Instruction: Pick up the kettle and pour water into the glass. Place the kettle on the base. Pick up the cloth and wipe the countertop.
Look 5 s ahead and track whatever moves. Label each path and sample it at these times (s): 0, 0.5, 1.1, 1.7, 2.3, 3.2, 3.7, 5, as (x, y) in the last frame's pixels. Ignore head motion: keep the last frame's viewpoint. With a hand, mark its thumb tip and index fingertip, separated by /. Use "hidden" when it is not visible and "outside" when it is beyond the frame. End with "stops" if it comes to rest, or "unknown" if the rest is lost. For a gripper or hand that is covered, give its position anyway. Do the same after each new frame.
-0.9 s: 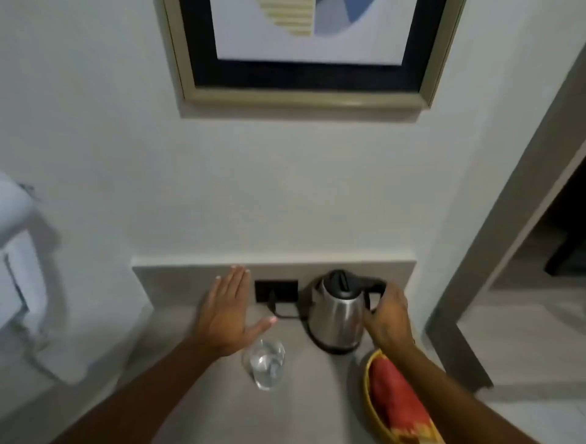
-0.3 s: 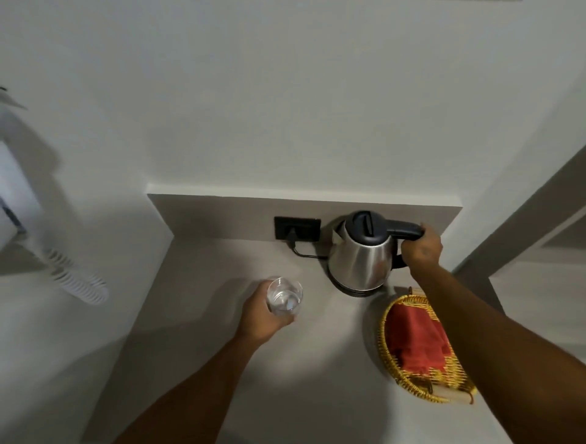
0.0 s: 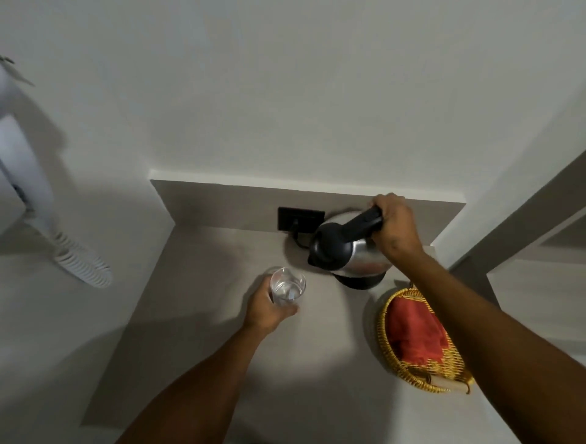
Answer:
stainless steel kettle with black handle: (353, 245) (333, 244) (336, 248) (363, 246) stops
clear drinking glass: (287, 287) (287, 288) (287, 289) (287, 288) (287, 289) (284, 292) (273, 255) (289, 290)
red cloth: (415, 330) (415, 330) (415, 330) (415, 330) (415, 330) (367, 304) (264, 309) (333, 304)
left hand: (298, 312)/(283, 280) (292, 314)/(280, 291) (292, 314)/(279, 290) (295, 312)/(282, 284) (296, 314)/(284, 286) (288, 334)/(261, 292) (290, 274)/(271, 244) (304, 311)/(289, 275)
right hand: (372, 224)/(371, 216) (329, 230)/(328, 222) (343, 224)/(340, 219) (410, 238)/(406, 226) (412, 249)/(419, 233) (352, 314)/(373, 293) (261, 331)/(260, 307) (324, 313)/(336, 294)

